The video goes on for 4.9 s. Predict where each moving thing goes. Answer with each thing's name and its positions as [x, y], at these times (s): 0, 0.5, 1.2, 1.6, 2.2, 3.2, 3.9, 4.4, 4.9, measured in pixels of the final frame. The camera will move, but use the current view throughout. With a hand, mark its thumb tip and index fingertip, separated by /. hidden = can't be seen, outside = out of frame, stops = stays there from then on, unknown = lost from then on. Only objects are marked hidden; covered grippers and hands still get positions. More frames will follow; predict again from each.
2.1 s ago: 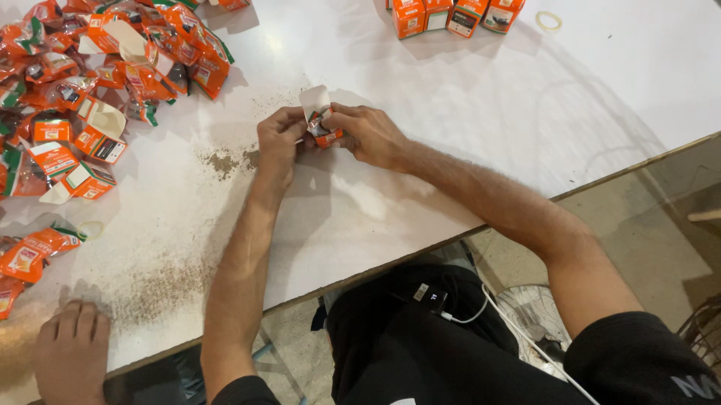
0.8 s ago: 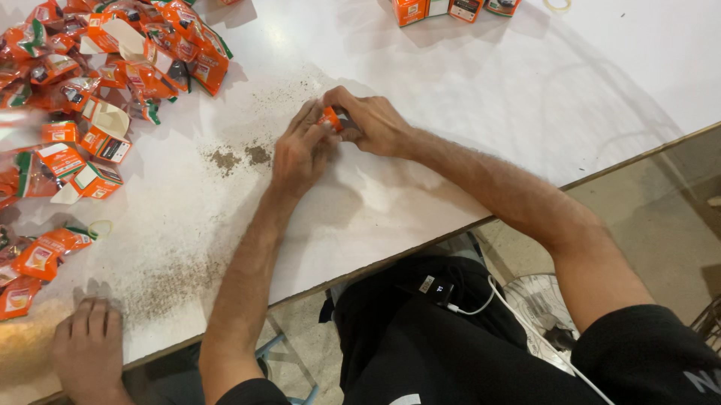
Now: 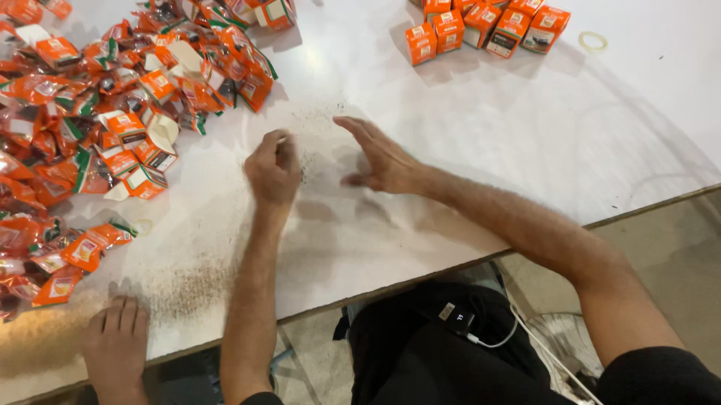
small orange carton: [286, 149] [354, 132] [370, 138] [369, 142] [354, 148] [353, 145] [395, 62] stops
orange and green plastic packet: [255, 79] [257, 74] [353, 138] [350, 134] [348, 141] hidden hidden hidden hidden
small orange carton: hidden hidden hidden hidden hidden hidden [264, 144] [362, 118] [375, 137]
orange and green plastic packet: hidden hidden [273, 76] [273, 76] [273, 76] [273, 76] [273, 76] [277, 75] [353, 143]
left hand: [288, 136]/[285, 135] [282, 95]/[268, 66] [356, 143]/[347, 122] [355, 135]/[347, 125] [333, 136]/[338, 133] [349, 165]/[355, 147] [274, 152]/[258, 124] [279, 96]/[285, 62] [346, 137]/[342, 123]
right hand: [346, 180]/[338, 117] [357, 152]/[352, 108] [362, 160]/[361, 128] [363, 160]/[358, 130] [369, 162]/[354, 135] [367, 161]/[360, 147] [348, 160]/[341, 103] [360, 137]/[360, 98] [363, 158]/[360, 126]

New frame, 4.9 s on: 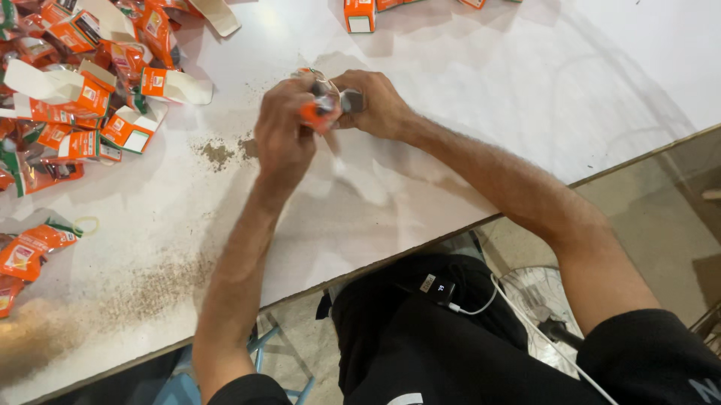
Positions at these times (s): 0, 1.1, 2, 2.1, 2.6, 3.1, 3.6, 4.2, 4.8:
small orange carton: [344, 102] [338, 112] [324, 116] [324, 117] [323, 111] [312, 107] [384, 9] stops
small orange carton: [208, 9] [208, 9] [208, 9] [208, 9] [208, 9] [208, 9] [243, 75] [307, 83] [328, 102]
orange and green plastic packet: [159, 36] [159, 36] [159, 36] [159, 36] [159, 36] [159, 36] [159, 36] [211, 41] [308, 106]
left hand: [311, 104]/[304, 87] [321, 107]/[322, 93] [309, 98]/[307, 98] [314, 96]/[309, 95] [324, 117]/[322, 108] [309, 125]/[305, 101] [252, 84]/[241, 62] [218, 71]/[201, 32] [307, 111]/[300, 93]
right hand: [333, 127]/[326, 90] [333, 136]/[331, 102] [343, 129]/[322, 100] [342, 130]/[324, 101] [328, 131]/[338, 90] [326, 124]/[307, 74] [309, 108]/[303, 49] [313, 106]/[302, 58] [323, 127]/[309, 94]

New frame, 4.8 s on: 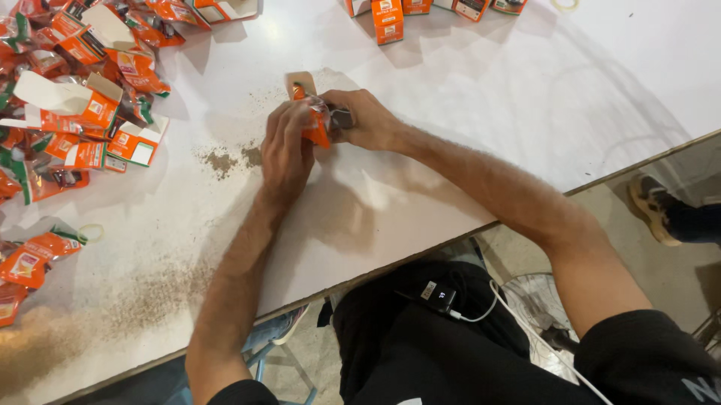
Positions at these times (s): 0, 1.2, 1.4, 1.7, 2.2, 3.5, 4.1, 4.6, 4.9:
small orange carton: [332, 115] [313, 124] [313, 125] [318, 121] [316, 120] hidden [359, 10] stops
small orange carton: hidden hidden hidden hidden hidden [321, 103] [325, 117] [336, 118] [333, 121]
orange and green plastic packet: hidden hidden hidden hidden hidden hidden [258, 105] [318, 115] [314, 116]
left hand: [312, 124]/[306, 107] [290, 113]/[297, 117] [302, 112]/[302, 107] [315, 133]/[313, 109] [311, 130]/[311, 123] unknown
right hand: [328, 138]/[314, 107] [334, 134]/[307, 106] [326, 136]/[312, 112] [327, 133]/[322, 103] [324, 135]/[321, 102] [319, 125]/[312, 84] [326, 135]/[322, 99] stops

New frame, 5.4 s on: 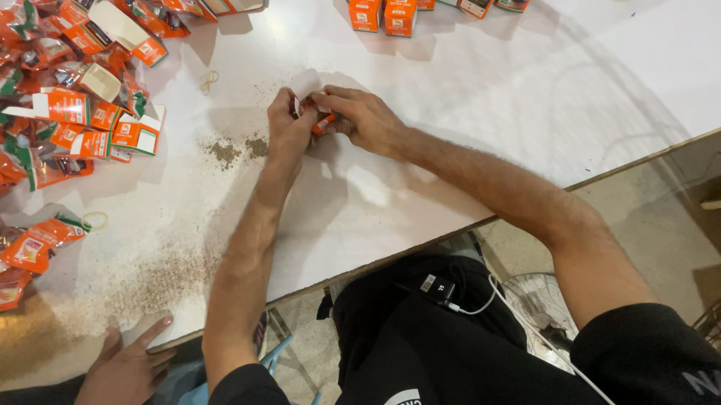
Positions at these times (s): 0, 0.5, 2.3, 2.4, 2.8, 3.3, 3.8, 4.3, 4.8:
small orange carton: [321, 117] [324, 118] [361, 22] stops
small orange carton: hidden hidden [317, 39] [313, 37] [316, 63] [344, 104] [333, 110] [321, 111] [331, 114]
orange and green plastic packet: hidden hidden hidden hidden [250, 56] [323, 97] [320, 100] [315, 102] hidden
right hand: [336, 127]/[312, 100] [336, 128]/[325, 104] [311, 57]/[315, 7] [310, 60]/[313, 9] [319, 87]/[312, 45] [331, 130]/[326, 92] [331, 126]/[331, 87] [340, 122]/[321, 92] [333, 126]/[333, 96]

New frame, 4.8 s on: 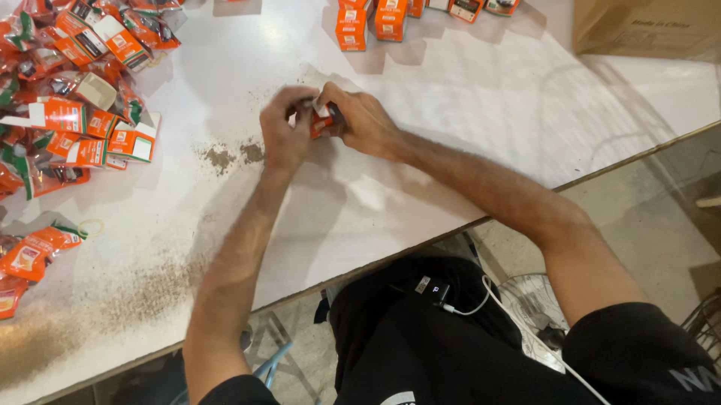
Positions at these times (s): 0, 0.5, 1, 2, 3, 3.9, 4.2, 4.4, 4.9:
small orange carton: [323, 119] [321, 111] [318, 90] [378, 47] stops
small orange carton: hidden hidden hidden [301, 101] [333, 117] [319, 122] [324, 117] [325, 118] [333, 118]
orange and green plastic packet: hidden hidden hidden [196, 82] [316, 113] hidden hidden hidden hidden
left hand: [307, 105]/[310, 92] [313, 118]/[314, 109] [278, 140]/[272, 111] [221, 117]/[220, 59] [310, 114]/[307, 101] [307, 109]/[308, 105] [310, 121]/[320, 103] [320, 129]/[319, 113] [325, 137]/[320, 131]
right hand: [325, 132]/[325, 102] [321, 131]/[329, 97] [332, 106]/[313, 57] [310, 124]/[299, 74] [321, 142]/[319, 104] [335, 139]/[323, 110] [329, 137]/[332, 102] [329, 136]/[332, 101] [331, 140]/[321, 93]

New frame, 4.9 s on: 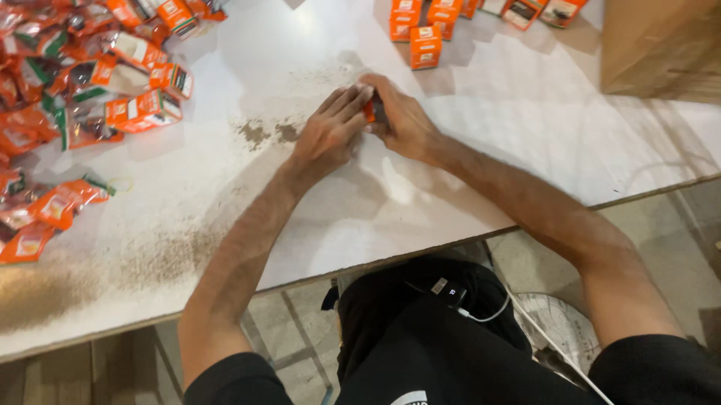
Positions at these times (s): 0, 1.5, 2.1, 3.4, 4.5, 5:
small orange carton: [372, 109] [406, 42] stops
small orange carton: hidden [338, 77] [360, 105] [358, 114] [365, 111] [387, 29]
orange and green plastic packet: hidden [128, 125] [301, 77] [352, 103] hidden hidden
left hand: [361, 128]/[358, 121] [144, 131]/[117, 106] [312, 97]/[294, 84] [343, 112]/[357, 98] [351, 130]/[358, 122] [301, 53]/[288, 19]
right hand: [366, 131]/[365, 82] [333, 41]/[330, 55] [354, 131]/[352, 90] [373, 128]/[362, 103] [367, 129]/[371, 89] [381, 52]/[389, 7]

